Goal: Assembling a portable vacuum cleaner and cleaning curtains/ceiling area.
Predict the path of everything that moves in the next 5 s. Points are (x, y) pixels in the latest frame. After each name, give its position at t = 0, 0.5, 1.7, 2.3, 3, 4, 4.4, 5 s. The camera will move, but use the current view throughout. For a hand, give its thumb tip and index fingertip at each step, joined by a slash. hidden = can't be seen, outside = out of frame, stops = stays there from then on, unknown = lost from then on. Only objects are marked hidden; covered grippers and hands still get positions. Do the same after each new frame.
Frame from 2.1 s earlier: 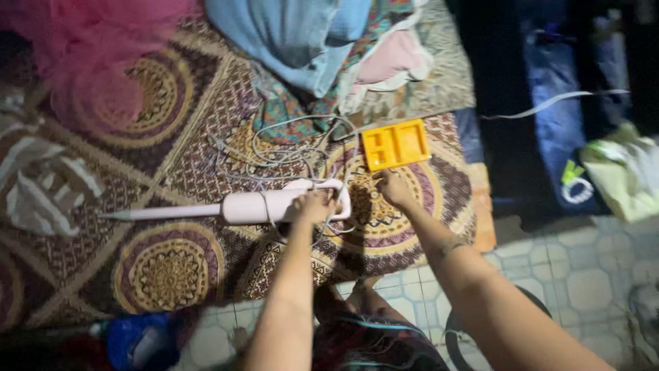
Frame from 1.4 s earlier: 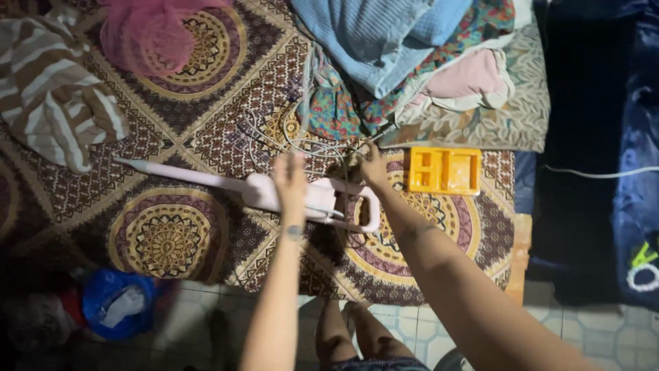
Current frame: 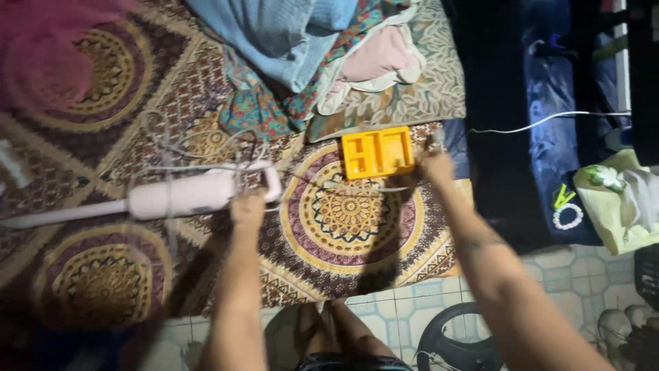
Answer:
pink stick vacuum cleaner: (175, 196) (162, 199) (162, 199) (162, 199) (162, 199) (196, 172) (196, 176) (124, 121)
yellow plastic compartment tray: (378, 153) (387, 161) (215, 184) (84, 325) (64, 335) (64, 335) (64, 335) hidden
grey vacuum power cord with plug: (381, 189) (359, 216) (359, 216) (359, 216) hidden (363, 181) (482, 58) outside
left hand: (257, 197)/(258, 196) (370, 174)/(347, 156) (168, 227)/(166, 225) outside (113, 271)/(109, 268) (266, 178)/(269, 164) (282, 184)/(263, 158) (304, 82)/(273, 48)
right hand: (418, 153)/(427, 157) (409, 183)/(413, 186) (231, 201)/(230, 201) (95, 337)/(103, 334) (257, 214)/(256, 208) (380, 147)/(379, 142) (479, 68)/(480, 64) outside

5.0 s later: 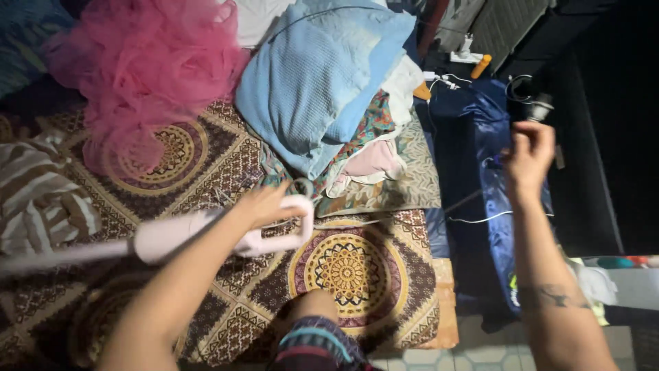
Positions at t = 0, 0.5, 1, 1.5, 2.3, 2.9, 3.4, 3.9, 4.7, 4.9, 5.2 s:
pink stick vacuum cleaner: (180, 236) (239, 91) (329, 31) (324, 54) outside outside (302, 74) (318, 72) (312, 64) (308, 63) (317, 66)
grey vacuum power cord with plug: (535, 113) (457, 79) (394, 89) (381, 132) (495, 126) outside (451, 68) (448, 77) (474, 55) (468, 58) (476, 41)
left hand: (303, 212)/(286, 183) (363, 171)/(343, 148) (369, 167)/(380, 150) (352, 178)/(356, 155) (313, 89)/(310, 60) (330, 126)/(324, 100) (371, 168)/(356, 147) (387, 130)/(372, 119) (394, 90)/(388, 94) (396, 94)/(382, 101) (403, 97)/(382, 103)
right hand: (518, 132)/(520, 127) (457, 128)/(450, 112) (392, 105)/(384, 114) (378, 145)/(368, 154) (502, 174)/(492, 188) outside (422, 119)/(425, 120) (427, 130)/(430, 116) (469, 90)/(471, 93) (463, 93)/(465, 96) (461, 83)/(470, 85)

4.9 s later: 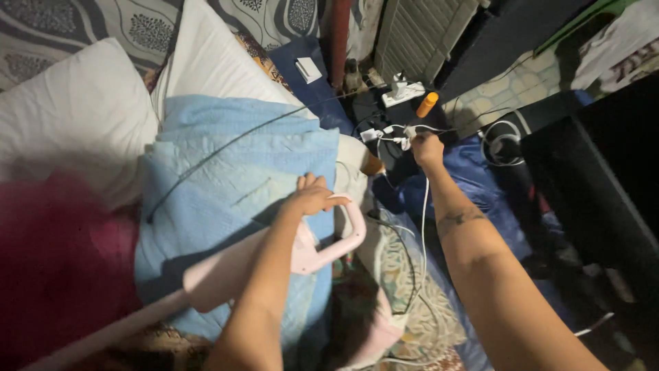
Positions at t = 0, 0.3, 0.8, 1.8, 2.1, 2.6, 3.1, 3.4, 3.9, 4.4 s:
pink stick vacuum cleaner: (227, 272) (241, 261) (270, 261) (271, 252) (264, 252) (263, 276) (294, 340) stops
grey vacuum power cord with plug: (412, 135) (415, 120) (426, 110) (411, 111) (407, 115) (395, 116) (414, 171) (415, 170) (446, 157) (499, 226)
white power strip: (403, 94) (403, 94) (403, 94) (419, 104) (408, 106) (384, 106) (400, 166) (399, 168) (383, 159) (340, 168)
white charger with black cable: (398, 85) (398, 85) (398, 85) (398, 85) (407, 98) (403, 97) (428, 167) (433, 162) (478, 149) (558, 225)
left hand: (347, 204)/(332, 209) (356, 204)/(334, 213) (370, 205)/(348, 202) (363, 217)/(337, 211) (362, 214)/(347, 215) (359, 202)/(349, 200) (362, 154)/(378, 161) (366, 160)/(380, 167) (356, 159)/(365, 163) (313, 170)/(318, 173)
right hand: (412, 140)/(414, 140) (405, 133)/(415, 129) (418, 114)/(423, 118) (404, 115)/(418, 108) (394, 116)/(409, 108) (370, 113)/(376, 106) (383, 171)/(388, 165) (387, 171)/(397, 169) (414, 153)/(430, 149) (472, 217)/(473, 216)

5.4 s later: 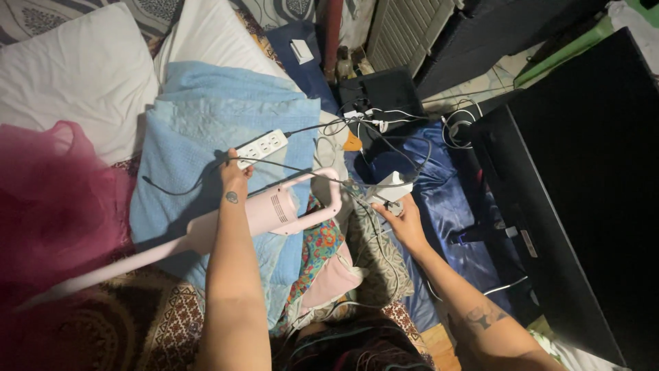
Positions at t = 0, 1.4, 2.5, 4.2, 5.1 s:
grey vacuum power cord with plug: (393, 208) (394, 223) (434, 204) (472, 275) (472, 275)
white power strip: (261, 148) (274, 170) stops
white charger with black cable: (389, 191) (364, 223) (408, 169) outside (377, 133)
left hand: (233, 149)/(241, 154) (191, 58)/(200, 42) (421, 147)/(419, 156) outside (360, 159)/(346, 148)
right hand: (374, 207)/(380, 196) (382, 236)/(379, 220) (424, 194)/(420, 195) outside (384, 145)/(374, 111)

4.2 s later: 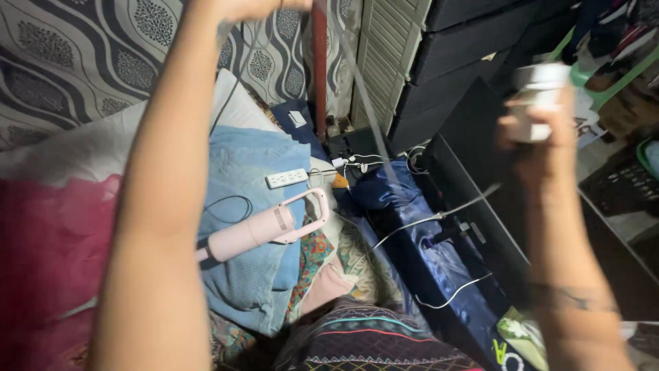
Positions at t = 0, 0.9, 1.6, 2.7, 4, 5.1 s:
white charger with black cable: (537, 101) (356, 139) (369, 152) (373, 162) (374, 182) (421, 131)
left hand: (299, 25)/(290, 21) (344, 148)/(335, 143) (357, 119)/(359, 120) (370, 126)/(363, 120) (360, 142)/(355, 142) (368, 192)/(370, 190)
right hand: (538, 111)/(546, 83) (363, 151)/(354, 130) (373, 162)/(350, 147) (378, 174)/(359, 154) (377, 192)/(362, 174) (415, 135)/(405, 120)

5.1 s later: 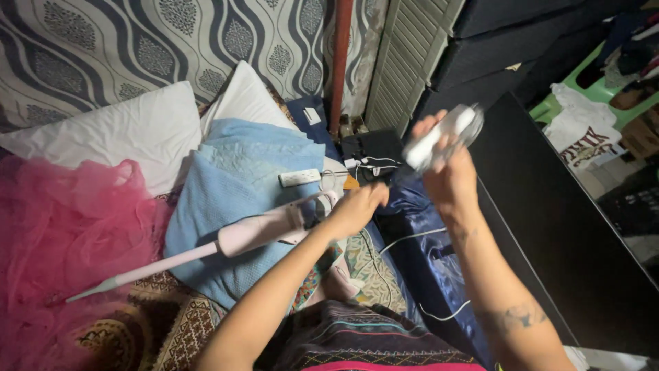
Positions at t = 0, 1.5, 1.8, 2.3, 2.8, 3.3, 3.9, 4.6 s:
pink stick vacuum cleaner: (255, 232) (255, 232) (255, 232) (255, 232) (255, 232) (255, 232) (256, 247) (198, 259)
grey vacuum power cord with plug: (438, 230) hidden hidden (461, 249) (454, 244) (425, 237) (370, 156) (316, 170)
white charger with black cable: (443, 138) (431, 198) (438, 202) (439, 198) (442, 203) stops
left hand: (382, 196)/(384, 194) (412, 216)/(419, 214) (428, 229)/(430, 232) (429, 265)/(413, 249) (415, 267)/(415, 265) (407, 243)/(406, 241) (360, 213)/(347, 215) (285, 229)/(279, 234)
right hand: (438, 143)/(428, 125) (428, 206)/(431, 195) (439, 212)/(444, 204) (441, 208)/(443, 202) (423, 251)/(423, 240) (435, 245)/(432, 235) (368, 155)/(369, 153) (313, 170)/(315, 167)

